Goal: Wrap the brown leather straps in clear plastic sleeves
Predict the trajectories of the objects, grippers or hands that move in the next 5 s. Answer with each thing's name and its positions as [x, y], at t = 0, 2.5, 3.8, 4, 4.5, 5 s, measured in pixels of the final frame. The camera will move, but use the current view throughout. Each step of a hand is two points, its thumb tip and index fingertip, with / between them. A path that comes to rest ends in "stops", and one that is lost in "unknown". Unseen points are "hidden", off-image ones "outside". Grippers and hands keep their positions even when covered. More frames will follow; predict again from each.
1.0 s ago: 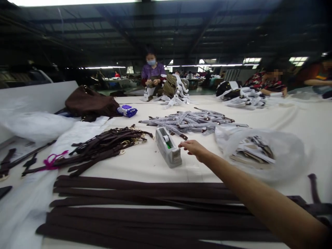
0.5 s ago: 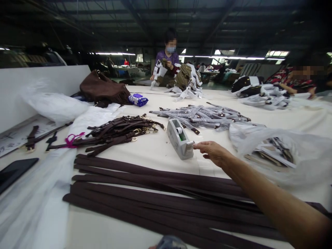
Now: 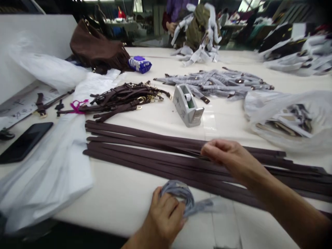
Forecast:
coiled brown strap in plastic sleeve: [177, 196] [185, 180] [173, 207] [172, 209] [174, 217] [174, 224]
left hand: [184, 216]/[185, 209] [181, 196]/[180, 189] [169, 239]/[167, 213] [169, 245]/[166, 214] outside/[168, 225] outside/[173, 237]
right hand: [202, 148]/[204, 155] [306, 191]/[323, 166] outside outside outside/[221, 223] outside/[224, 235]

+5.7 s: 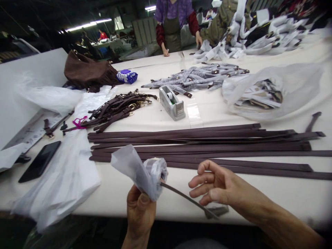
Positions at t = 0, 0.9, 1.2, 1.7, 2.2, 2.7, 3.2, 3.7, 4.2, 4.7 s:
coiled brown strap in plastic sleeve: [147, 176] [152, 176] [153, 177] [154, 177] [154, 179] [158, 149] [170, 150] [171, 160] [168, 180] [165, 178]
cardboard strip: [188, 199] [197, 211] [194, 203] [193, 204] [194, 217] [185, 161] [186, 161] [178, 181] [176, 197] [168, 184]
cardboard strip: [188, 198] [195, 203] [194, 204] [193, 205] [196, 209] [217, 137] [228, 120] stops
left hand: [146, 193]/[146, 177] [150, 193]/[154, 179] [151, 193]/[153, 178] [151, 195]/[152, 181] [149, 194]/[154, 182] [159, 159]/[159, 156] [169, 160]/[170, 158] [168, 173]/[171, 173] [175, 195]/[179, 190] [169, 193]/[165, 166]
right hand: [206, 196]/[201, 176] [214, 211]/[207, 189] [217, 218]/[205, 189] [215, 221]/[204, 192] [214, 221]/[204, 196] [236, 140]/[242, 138] [193, 163]/[196, 160] [204, 198]/[200, 205] [183, 201]/[177, 211] [178, 184]/[172, 181]

